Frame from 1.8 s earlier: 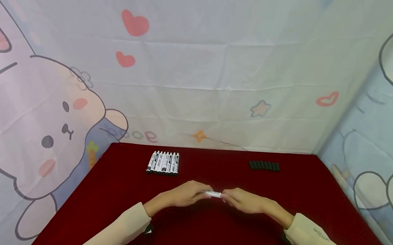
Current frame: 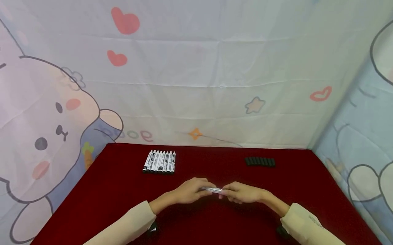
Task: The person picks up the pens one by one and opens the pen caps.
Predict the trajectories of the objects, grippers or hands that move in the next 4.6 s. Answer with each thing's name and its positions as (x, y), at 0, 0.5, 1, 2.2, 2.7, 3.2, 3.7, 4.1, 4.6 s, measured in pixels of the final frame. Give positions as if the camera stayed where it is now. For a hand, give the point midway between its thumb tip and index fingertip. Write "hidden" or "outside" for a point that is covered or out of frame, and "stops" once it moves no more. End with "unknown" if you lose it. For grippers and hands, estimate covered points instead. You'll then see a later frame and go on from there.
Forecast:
white marker pen: (208, 189) (207, 191) (201, 185) (184, 189) (175, 187) (168, 184) (158, 177) (152, 173) (146, 164)
left hand: (213, 187) (211, 188) (201, 181) (186, 185) (179, 183) (171, 179) (161, 172) (156, 167) (149, 159)

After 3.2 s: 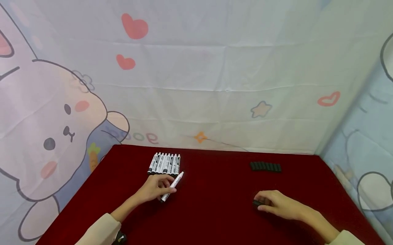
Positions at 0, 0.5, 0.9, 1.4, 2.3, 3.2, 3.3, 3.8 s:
white marker pen: (173, 186) (163, 180) (157, 175) (150, 166) (148, 162) stops
left hand: (176, 182) (166, 174) (160, 169) (154, 161) (151, 157) (151, 155) (152, 154) (160, 158)

